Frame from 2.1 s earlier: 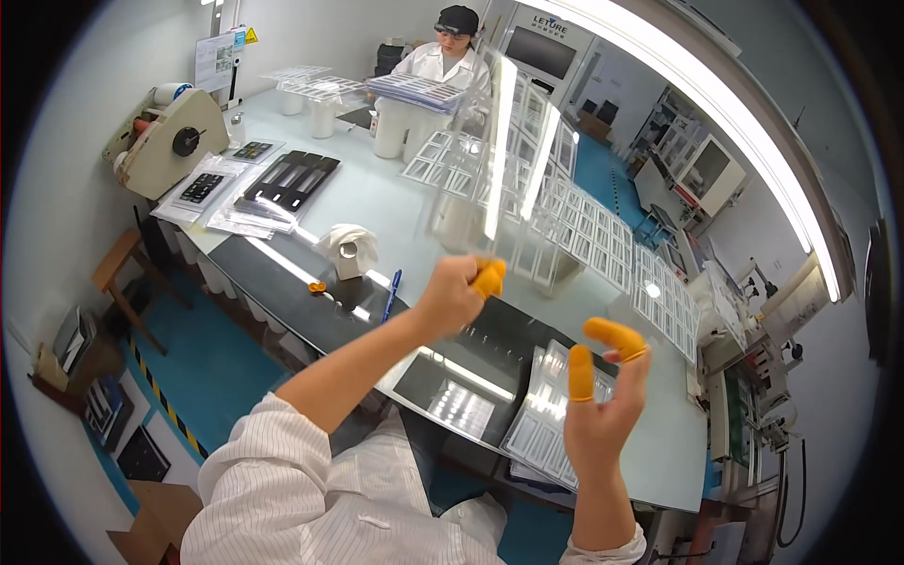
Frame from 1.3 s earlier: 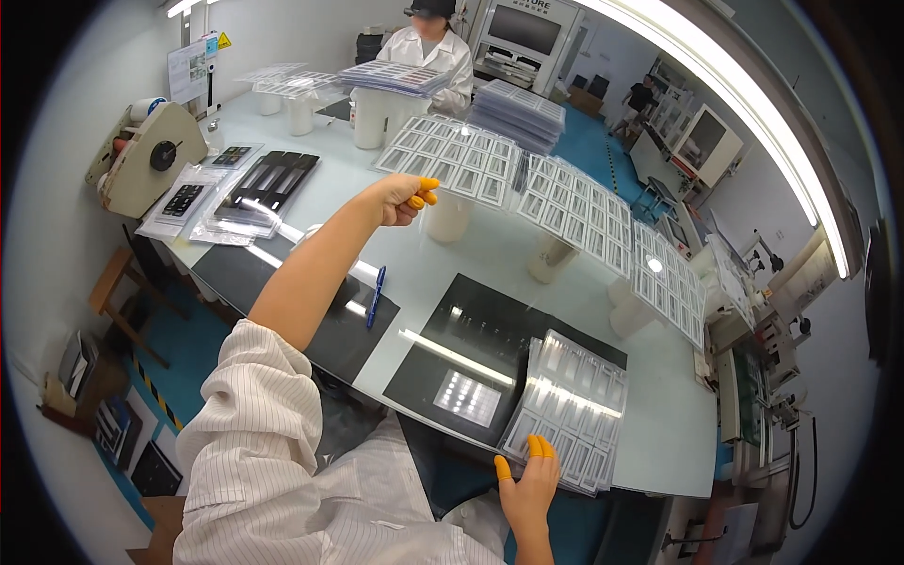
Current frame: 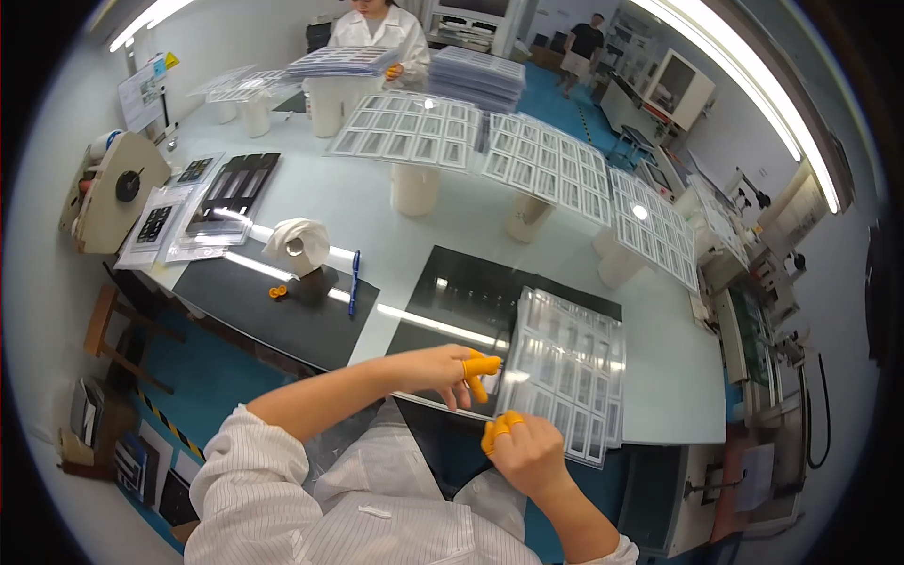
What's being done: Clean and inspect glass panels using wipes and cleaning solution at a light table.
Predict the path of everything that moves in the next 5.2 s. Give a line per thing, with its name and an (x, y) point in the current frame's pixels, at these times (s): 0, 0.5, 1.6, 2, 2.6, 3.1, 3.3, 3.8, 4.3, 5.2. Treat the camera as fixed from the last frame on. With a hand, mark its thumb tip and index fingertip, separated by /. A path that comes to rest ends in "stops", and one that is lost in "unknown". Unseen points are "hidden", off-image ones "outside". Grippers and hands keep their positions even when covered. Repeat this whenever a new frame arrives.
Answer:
glass panel with white frames: (562, 373) (527, 405) (482, 446) (476, 420) (500, 387) (530, 351) (530, 349) (525, 363) (540, 356) (601, 354)
clear protective film: hidden hidden (484, 442) (437, 444) (398, 450) (302, 440) hidden hidden hidden hidden
left hand: (477, 369)/(491, 375) (432, 405)/(447, 395) (540, 381)/(551, 378) (459, 456)/(450, 450) (342, 489)/(332, 487) (287, 493)/(279, 485) (318, 507)/(313, 500) (346, 417)/(357, 419) (445, 385)/(453, 375) (562, 422)/(562, 388)
right hand: (498, 431)/(510, 439) (593, 419)/(611, 405) (540, 453)/(535, 435) (521, 439)/(520, 427) (592, 388)/(588, 380) (659, 360)/(643, 352) (660, 358)/(644, 347) (660, 363)/(644, 354) (657, 366)/(650, 350) (651, 362)/(665, 379)

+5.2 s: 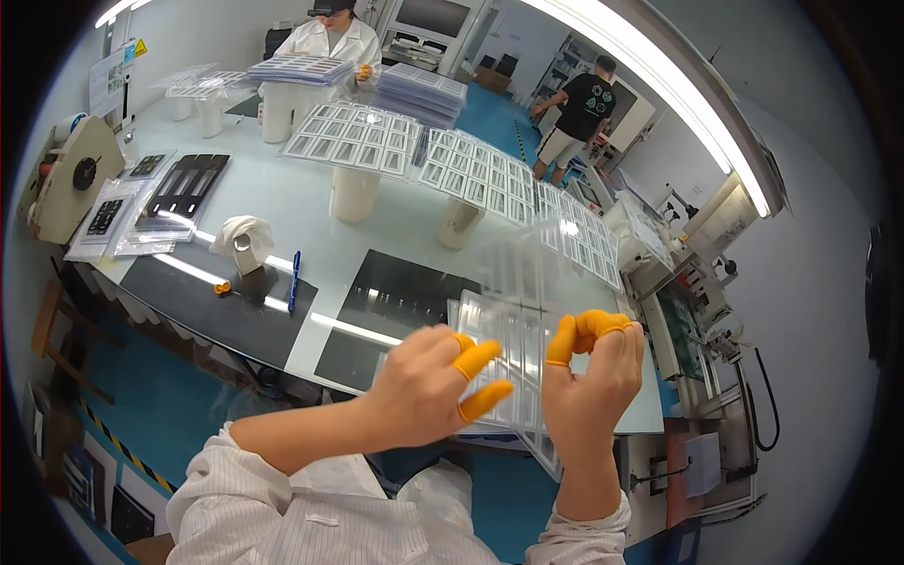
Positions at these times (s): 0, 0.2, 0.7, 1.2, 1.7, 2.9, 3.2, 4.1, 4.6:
glass panel with white frames: (525, 332) (506, 364) (498, 370) (495, 343) (613, 257) (664, 115) (656, 108) (601, 144) (584, 163)
white cleaning wipe: (243, 236) (243, 236) (243, 236) (243, 236) (243, 236) (243, 236) (243, 236) (233, 238) (292, 274)
clear protective film: hidden hidden (504, 357) (479, 353) (420, 420) (258, 424) hidden hidden hidden
left hand: (495, 389)/(491, 355) (485, 289)/(490, 253) (509, 279)/(542, 263) (520, 337)/(516, 317) (347, 403)/(332, 417) (261, 485)/(252, 484) (271, 463)/(264, 457) (264, 224)/(266, 216) (296, 217)/(303, 224)
right hand: (570, 329)/(584, 341) (568, 355)/(586, 368) (563, 369)/(580, 378) (593, 334)/(606, 335) (739, 295)/(734, 287) (829, 201)/(832, 176) (828, 197)/(831, 177) (767, 203)/(763, 173) (754, 198)/(752, 180)

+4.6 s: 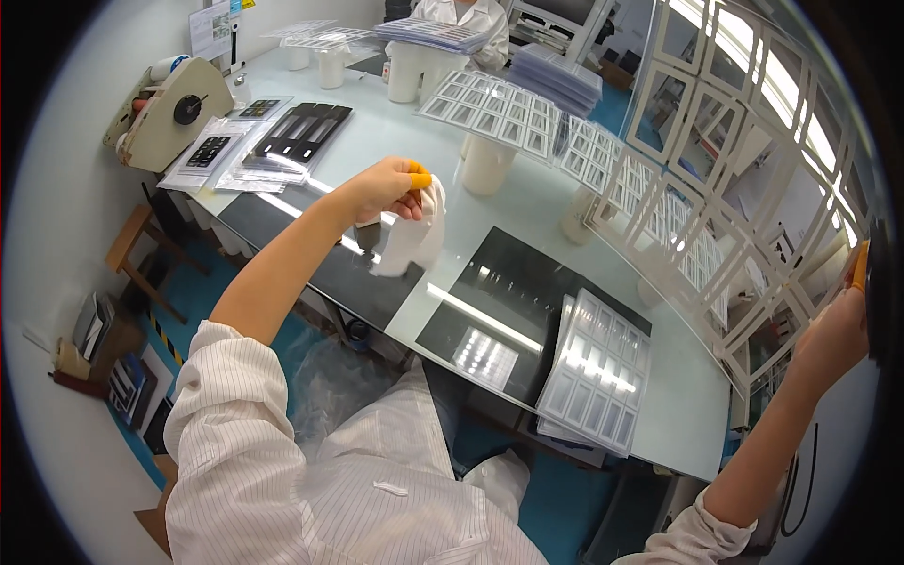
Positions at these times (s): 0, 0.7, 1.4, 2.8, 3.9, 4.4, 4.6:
glass panel with white frames: (734, 191) (733, 216) (729, 199) (804, 161) (813, 174) (780, 138) (788, 162)
white cleaning wipe: (414, 237) (445, 283) (359, 215) (648, 353) (745, 427) (780, 417) (753, 412)
left hand: (427, 180)/(433, 188) (429, 259)/(427, 245) (348, 164)/(360, 166) (615, 345)/(675, 320) (672, 440)/(719, 415) (753, 431)/(772, 402) (747, 427)/(759, 402)
right hand: (869, 275)/(870, 254) (860, 298)/(862, 281) (851, 307)/(863, 273) unknown

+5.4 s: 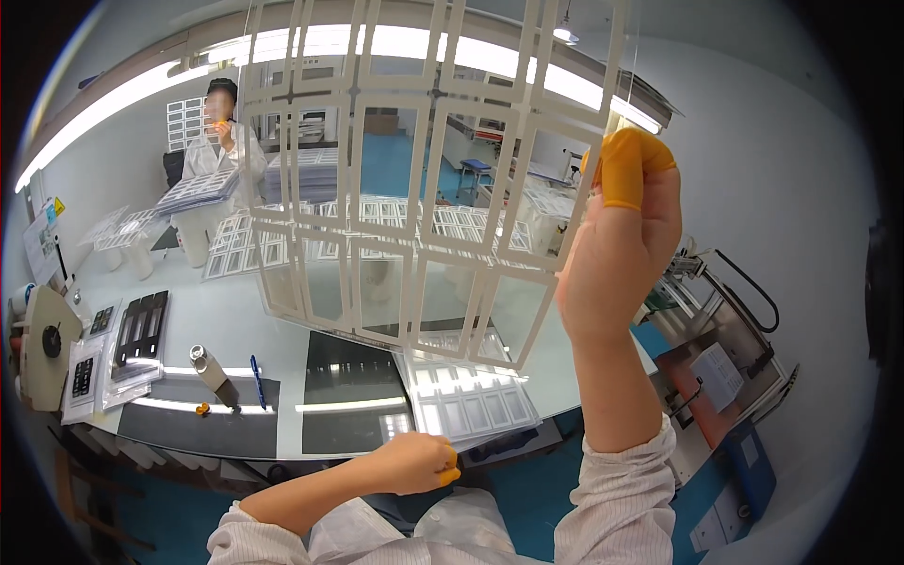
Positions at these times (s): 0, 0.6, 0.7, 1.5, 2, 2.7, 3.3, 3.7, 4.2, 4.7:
glass panel with white frames: (424, 177) (448, 194) (458, 194) (528, 163) (522, 185) (519, 279) (501, 308) (496, 300) (478, 322) (464, 331)
white cleaning wipe: (433, 461) (427, 496) (435, 490) (350, 401) (300, 372) (309, 328) (299, 336) (327, 326) (358, 303) (309, 269)
left hand: (446, 479)/(456, 466) (441, 480)/(451, 475) (439, 473)/(455, 465) (349, 380)/(366, 365) (316, 347)/(321, 330) (343, 335)/(334, 305) (335, 334)/(325, 317) (303, 289)/(335, 261) (321, 262)/(376, 242) (271, 230)/(335, 198)
right hand: (620, 164)/(612, 140) (650, 197)/(642, 183) (665, 194)/(655, 184) (700, 180)/(681, 177) (682, 198)/(662, 196) (680, 289)/(668, 268) (657, 308)/(653, 286) (665, 301)/(655, 277) (641, 299)/(634, 270) (633, 306)/(623, 270)

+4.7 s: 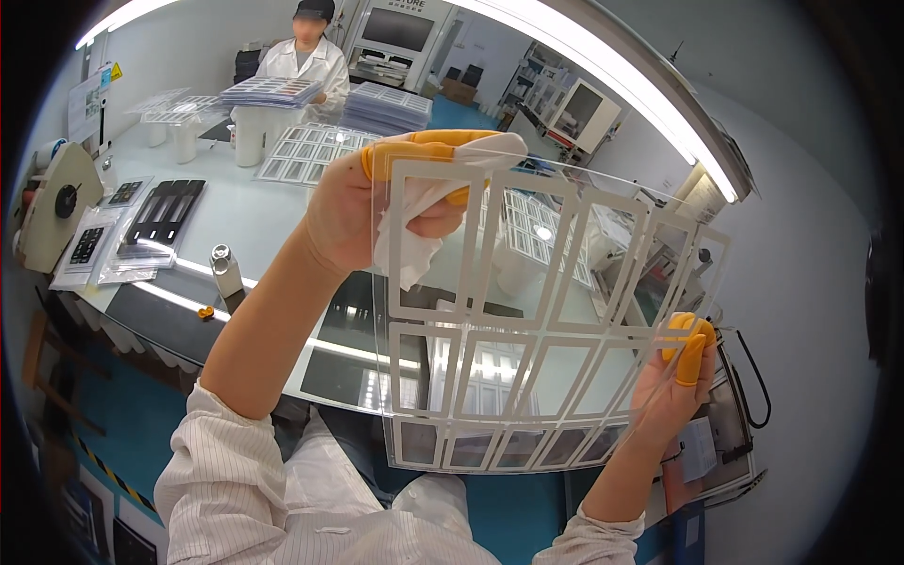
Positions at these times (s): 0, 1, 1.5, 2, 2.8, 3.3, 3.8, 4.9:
glass panel with white frames: (537, 325) (572, 273) (492, 247) (340, 147) (323, 158) (326, 161) (320, 159) (338, 168)
white cleaning wipe: (431, 205) (465, 432) (445, 355) (319, 218) (289, 211) (276, 213) (274, 213) (244, 287)
left hand: (406, 145)/(487, 142) (451, 451)/(459, 438) (435, 362)/(421, 363) (322, 175)/(326, 191) (305, 180)/(298, 198) (290, 191)/(303, 192) (287, 182)/(285, 201) (234, 263)/(234, 250)
right hand: (699, 357)/(700, 322) (684, 335)/(695, 324) (591, 264)/(594, 263) (428, 409)/(434, 399) (439, 424)/(458, 404) (436, 423)/(459, 402) (439, 426)/(458, 402) (433, 422)/(447, 405)

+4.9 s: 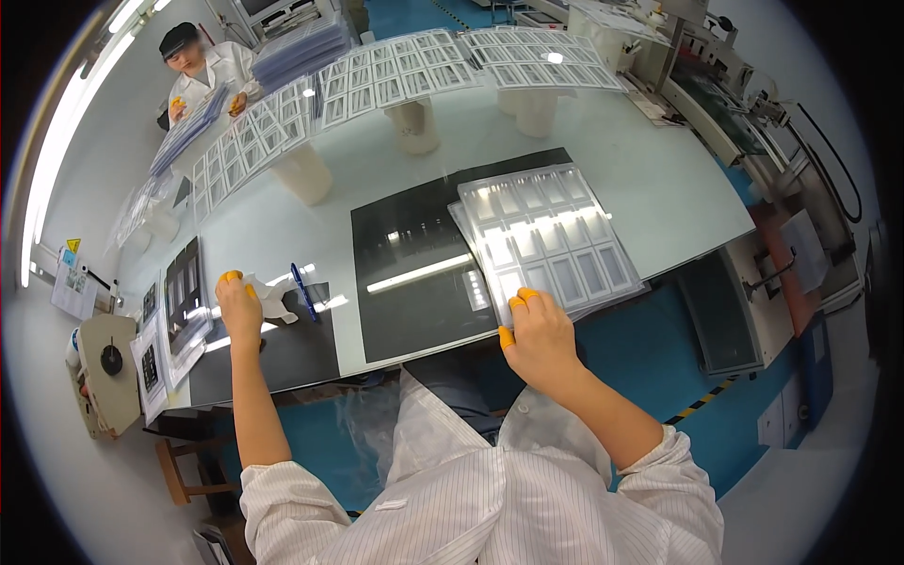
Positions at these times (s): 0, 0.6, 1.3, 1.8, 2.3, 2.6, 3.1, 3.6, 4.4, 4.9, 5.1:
glass panel with white frames: (547, 240) (547, 240) (547, 241) (494, 300) (478, 340) (454, 380) (449, 382) (439, 376) (439, 340) (492, 248) (500, 255)
white cleaning wipe: (268, 299) (242, 297) (252, 301) stops
clear protective film: hidden hidden hidden hidden hidden hidden (449, 390) (456, 368) (447, 426) (343, 442) (373, 434)
left hand: (248, 286)/(241, 277) (202, 290)/(194, 291) (406, 277)/(407, 262) (443, 327)/(453, 308) (368, 321)/(364, 299) (465, 289)/(466, 263) (473, 287)/(469, 274) (464, 343)/(464, 332) (420, 482)/(410, 488) (341, 476)/(340, 467) (381, 493)/(374, 490)
right hand: (510, 330)/(518, 303) (514, 326)/(519, 307) (518, 342)/(528, 319) (475, 410)/(485, 391) (560, 324)/(548, 310) (522, 352)/(504, 340) (518, 368)/(505, 349) (517, 365)/(507, 344) (527, 297)/(520, 296) (620, 207)/(605, 208) (631, 206)/(614, 209)

